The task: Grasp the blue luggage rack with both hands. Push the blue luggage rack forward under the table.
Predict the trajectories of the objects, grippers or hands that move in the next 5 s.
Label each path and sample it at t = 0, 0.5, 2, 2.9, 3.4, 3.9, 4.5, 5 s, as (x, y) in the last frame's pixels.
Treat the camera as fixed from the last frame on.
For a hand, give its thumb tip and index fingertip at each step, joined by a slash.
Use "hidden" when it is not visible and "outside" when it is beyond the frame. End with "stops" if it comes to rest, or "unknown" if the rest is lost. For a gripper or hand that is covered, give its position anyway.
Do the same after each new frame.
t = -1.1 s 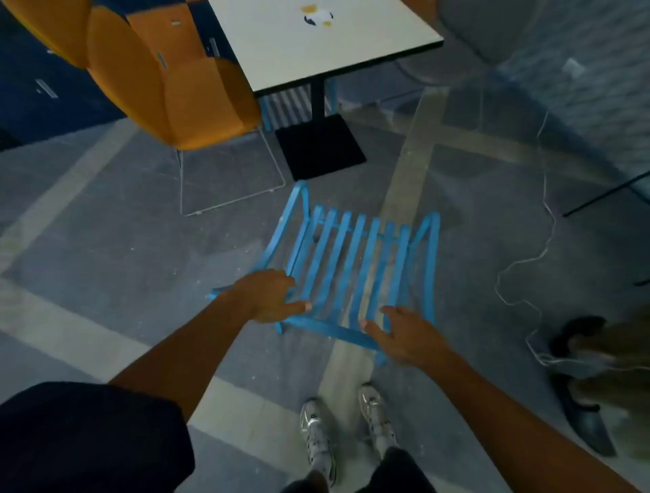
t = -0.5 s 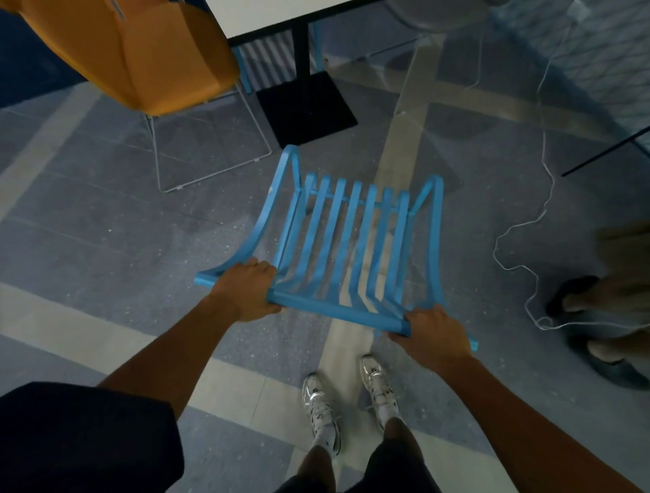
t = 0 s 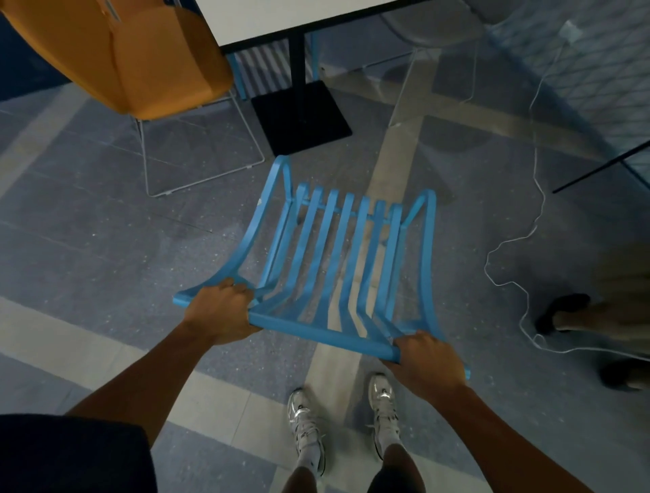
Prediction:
blue slatted luggage rack: (331, 268) (382, 260) (445, 228) (456, 222) (449, 192) (425, 160) (392, 117) (384, 88)
left hand: (267, 321)/(249, 300) (333, 323)/(308, 311) (445, 294)/(408, 291) (405, 286)/(403, 297) (400, 249)/(401, 260) (376, 210)/(377, 222) (348, 160)/(349, 171) (343, 133)/(348, 136)
right hand: (376, 356)/(396, 354) (448, 329)/(465, 326) (530, 264)/(536, 256) (549, 230)/(558, 240) (538, 203)/(548, 207) (511, 170)/(522, 176) (476, 129)/(485, 135) (464, 99)/(473, 104)

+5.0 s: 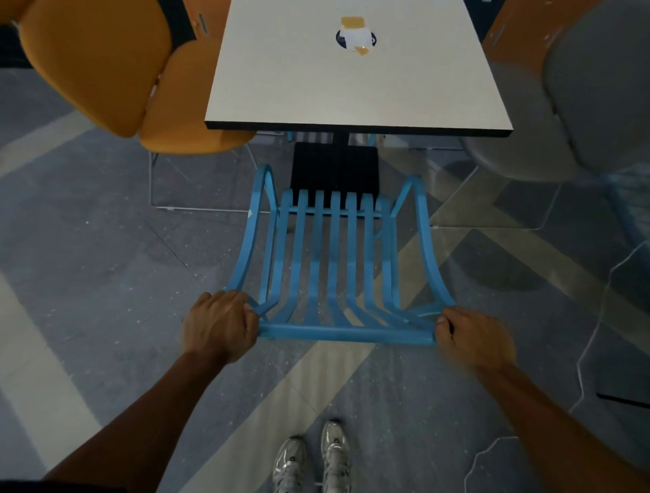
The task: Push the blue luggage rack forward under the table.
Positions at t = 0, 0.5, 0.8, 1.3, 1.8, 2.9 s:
blue slatted luggage rack: (335, 264) (339, 238) (339, 229) stops
left hand: (249, 306)/(244, 319) (256, 275)/(254, 289) (259, 264)/(256, 276) (256, 256)/(252, 269) (260, 266)/(255, 272) (261, 258)/(256, 268)
right hand: (444, 320)/(454, 335) (443, 289)/(453, 301) (442, 274)/(451, 288) (436, 269)/(444, 283) (442, 274)/(449, 285) (436, 272)/(445, 283)

